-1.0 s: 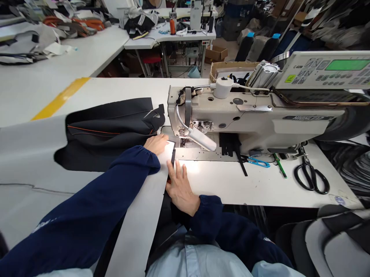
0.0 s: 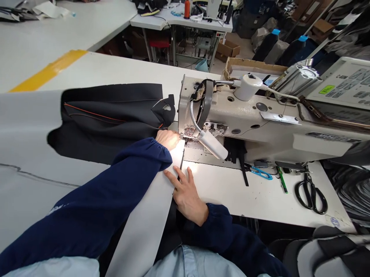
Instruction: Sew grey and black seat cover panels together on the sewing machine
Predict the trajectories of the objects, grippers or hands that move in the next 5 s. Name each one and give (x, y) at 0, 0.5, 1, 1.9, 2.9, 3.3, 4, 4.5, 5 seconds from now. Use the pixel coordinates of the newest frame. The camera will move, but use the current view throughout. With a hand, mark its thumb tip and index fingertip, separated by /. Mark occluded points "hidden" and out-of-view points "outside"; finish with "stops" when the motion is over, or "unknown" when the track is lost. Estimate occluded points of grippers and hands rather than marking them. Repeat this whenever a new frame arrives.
long grey panel with black edge strip: (149, 212) (155, 215) (155, 220) (168, 208) (163, 215) stops
black elastic strap: (245, 176) (245, 176) (245, 176) (245, 170) (243, 169) (240, 170) (235, 171) (227, 177) (166, 199)
left hand: (180, 137)/(176, 139) (181, 137)/(178, 139) (182, 166)/(180, 156) (185, 170)/(187, 154) unknown
right hand: (173, 191)/(171, 196) (182, 187)/(173, 185) (172, 194)/(166, 191) (239, 173)/(241, 172) (246, 182)/(243, 178) (244, 182)/(241, 180) (242, 186)/(237, 182) (233, 189)/(230, 190) (177, 223)/(181, 225)

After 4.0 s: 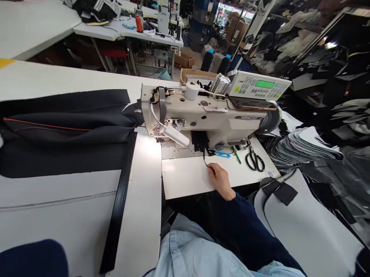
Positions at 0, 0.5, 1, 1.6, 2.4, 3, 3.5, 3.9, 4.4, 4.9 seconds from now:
long grey panel with black edge strip: (140, 204) (140, 204) (140, 204) (140, 204) (145, 205) (146, 203) (145, 200) (147, 201) (141, 208) (146, 194)
large grey and black seat cover: (49, 178) (49, 178) (49, 178) (49, 178) (49, 178) (53, 174) (60, 170) (67, 166) (70, 170) (58, 169)
black elastic strap: (205, 158) (197, 162) (146, 193) (160, 181) (159, 148) hidden hidden hidden hidden hidden
right hand: (212, 169)/(208, 167) (202, 170)/(202, 172) (160, 208)/(165, 210) (168, 173)/(170, 177) (161, 184)/(148, 175) (157, 180)/(146, 174) (158, 178)/(147, 172) (164, 185)/(160, 184) unknown

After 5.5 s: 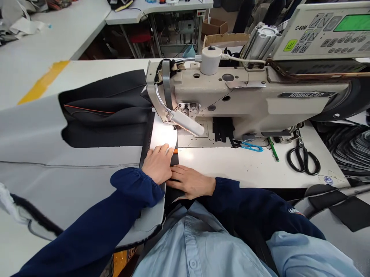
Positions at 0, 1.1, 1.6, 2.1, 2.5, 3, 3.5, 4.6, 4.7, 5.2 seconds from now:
long grey panel with black edge strip: (158, 173) (159, 164) (162, 152) (163, 140) (163, 133) (161, 128) (159, 132) (157, 117) (157, 115) (154, 106)
large grey and black seat cover: (78, 154) (78, 147) (77, 142) (80, 135) (82, 130) (80, 126) (82, 123) (84, 109) (85, 108) (84, 104)
left hand: (164, 164)/(173, 151) (170, 161)/(174, 152) (172, 152)/(175, 143) (170, 145)/(173, 139) (170, 143)/(173, 138) (172, 145)/(173, 139) (165, 164)/(175, 160) (167, 143)/(174, 145) (168, 140)/(174, 143) (170, 131)/(174, 135)
right hand: (172, 195)/(167, 183) (157, 205)/(153, 201) (164, 192)/(162, 190) (163, 176)/(162, 177) (163, 168)/(161, 169) (168, 156)/(164, 157) (164, 178)/(164, 168) (161, 163)/(166, 156) (161, 160)/(166, 154) (160, 152)/(164, 146)

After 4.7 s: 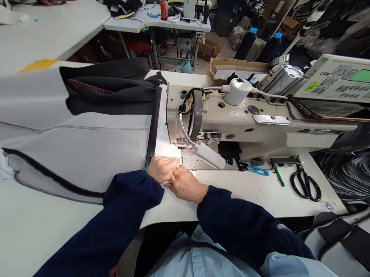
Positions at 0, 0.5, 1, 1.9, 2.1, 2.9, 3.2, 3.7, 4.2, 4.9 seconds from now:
long grey panel with black edge strip: (164, 135) (161, 124) (161, 128) (161, 128) stops
large grey and black seat cover: (76, 123) (76, 118) (88, 117) (72, 124) (72, 124) (72, 124) (72, 124) (72, 124) (72, 124) (70, 122)
black elastic strap: hidden hidden hidden hidden hidden (208, 164) (197, 195) (198, 200) (203, 203) (176, 156)
left hand: (175, 164)/(180, 166) (176, 152)/(179, 155) (179, 161)/(181, 156) (198, 197)/(205, 191) (197, 200)/(206, 195) (206, 185)/(208, 176) (206, 172)/(205, 162) (198, 198)/(198, 206) (200, 204)/(200, 201) (170, 157)/(170, 160)
right hand: (163, 185)/(168, 176) (162, 174)/(166, 166) (226, 164)/(224, 160) (223, 148)/(226, 146) (224, 146)/(226, 145) (225, 175)/(222, 175) (216, 211)/(215, 212) (211, 194)/(210, 200) (211, 204)/(211, 211) (164, 177)/(170, 159)

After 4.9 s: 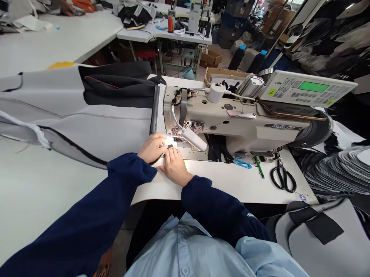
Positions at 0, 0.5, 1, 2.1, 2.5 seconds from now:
long grey panel with black edge strip: (160, 119) (158, 117) (159, 115) (160, 110) (160, 108)
left hand: (166, 146)/(165, 149) (169, 139)/(172, 136) (169, 139)/(171, 135) (162, 140)/(169, 136) (158, 133)/(165, 130)
right hand: (160, 164)/(166, 150) (160, 165)/(165, 152) (161, 165)/(165, 151) (168, 176)/(167, 167) (170, 174)/(167, 169)

